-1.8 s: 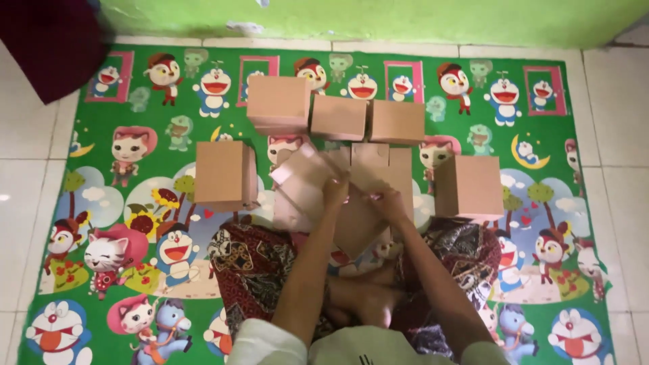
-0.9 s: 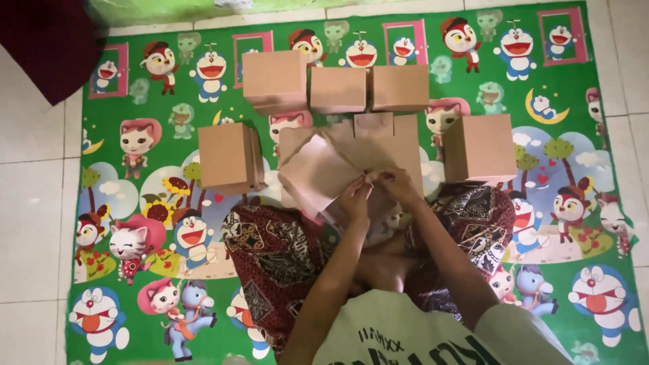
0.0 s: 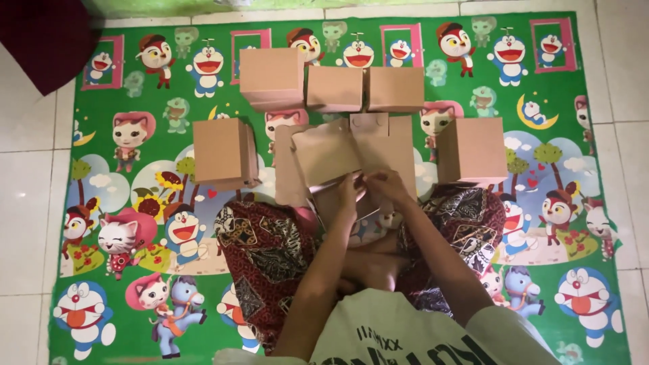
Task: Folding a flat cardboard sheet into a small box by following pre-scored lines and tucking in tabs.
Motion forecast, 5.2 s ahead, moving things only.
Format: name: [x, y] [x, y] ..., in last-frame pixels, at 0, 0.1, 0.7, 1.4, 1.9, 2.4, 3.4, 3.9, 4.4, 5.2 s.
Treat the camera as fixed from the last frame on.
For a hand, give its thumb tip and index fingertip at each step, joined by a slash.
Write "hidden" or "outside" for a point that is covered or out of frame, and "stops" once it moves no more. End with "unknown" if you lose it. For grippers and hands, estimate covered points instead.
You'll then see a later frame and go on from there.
brown cardboard folding box: [335, 174] [334, 172] [342, 161] [338, 170] [338, 174] [340, 176] [353, 167] stops
left hand: [352, 171]/[358, 171] [348, 172]/[352, 168] [340, 198]/[350, 181] [358, 192]/[358, 186] [364, 198]/[362, 190] [363, 197]/[367, 192] [336, 214]/[340, 211] [352, 217]/[351, 217] [358, 214]/[356, 211] [364, 217]/[366, 207]
right hand: [364, 180]/[365, 176] [363, 178]/[365, 171] [364, 169]/[377, 164] [363, 191]/[368, 193] [366, 199]/[371, 197] [363, 199]/[368, 195] [379, 177]/[381, 184] [364, 217]/[367, 213] [365, 217]/[368, 210] [359, 213]/[364, 209]

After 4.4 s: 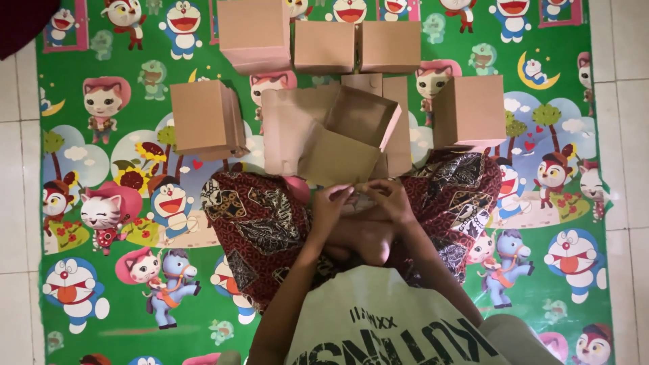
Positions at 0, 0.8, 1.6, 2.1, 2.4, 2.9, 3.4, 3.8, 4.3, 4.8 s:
brown cardboard folding box: [351, 140] [352, 141] [354, 134] [357, 124] [353, 143] [340, 143] [336, 164] stops
left hand: [356, 190]/[354, 187] [363, 192]/[364, 182] [343, 176]/[346, 169] [366, 165]/[356, 171] [371, 160]/[370, 161] [357, 157]/[349, 157] [356, 160]/[351, 155] [358, 161]/[353, 156] [357, 163]/[352, 160] [356, 166]/[352, 161]
right hand: [363, 192]/[365, 185] [357, 189]/[361, 184] [372, 167]/[378, 164] [372, 169]/[384, 146] [363, 173]/[375, 138] [358, 169]/[369, 156] [371, 148]/[363, 147] [362, 150]/[362, 144] [358, 157]/[358, 151] [364, 162]/[360, 160]

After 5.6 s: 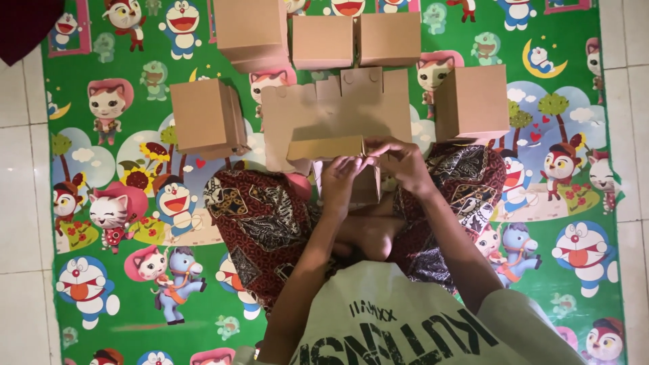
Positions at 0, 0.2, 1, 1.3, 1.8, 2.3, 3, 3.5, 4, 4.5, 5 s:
brown cardboard folding box: [335, 162] [334, 164] [334, 156] [332, 153] [342, 154] [346, 146] [346, 139] [345, 137] [344, 146] [343, 150] [340, 150]
left hand: [359, 161]/[356, 155] [361, 162]/[355, 154] [359, 155]/[362, 154] [363, 151]/[361, 148] [315, 143]/[305, 134] [317, 109]/[307, 98] [311, 100]/[309, 107] [318, 119]/[308, 119] [315, 148]/[311, 144] [305, 146]/[308, 127] [304, 159]/[303, 121]
right hand: [367, 161]/[367, 154] [367, 164]/[366, 156] [363, 161]/[370, 146] [359, 159]/[365, 143] [373, 145]/[385, 125] [379, 136]/[394, 108] [375, 121]/[387, 88] [383, 129]/[383, 99] [382, 131]/[376, 109] [377, 137]/[376, 113] [372, 148]/[369, 129]

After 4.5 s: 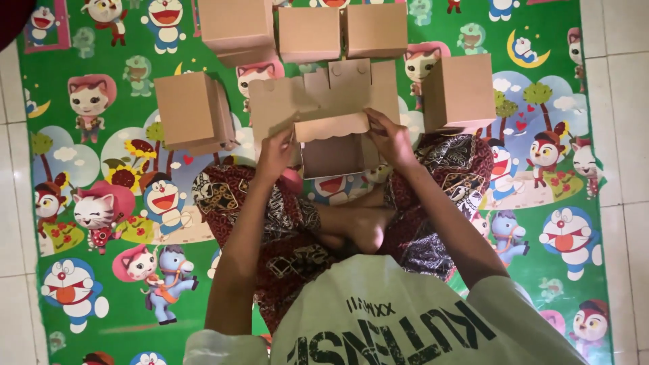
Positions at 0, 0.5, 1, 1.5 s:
left hand: [295, 141]/[297, 121] [294, 154]/[292, 115] [297, 173]/[295, 147] [301, 173]/[299, 160]
right hand: [367, 130]/[365, 105] [362, 141]/[359, 122] [365, 162]/[360, 148] [363, 166]/[358, 156]

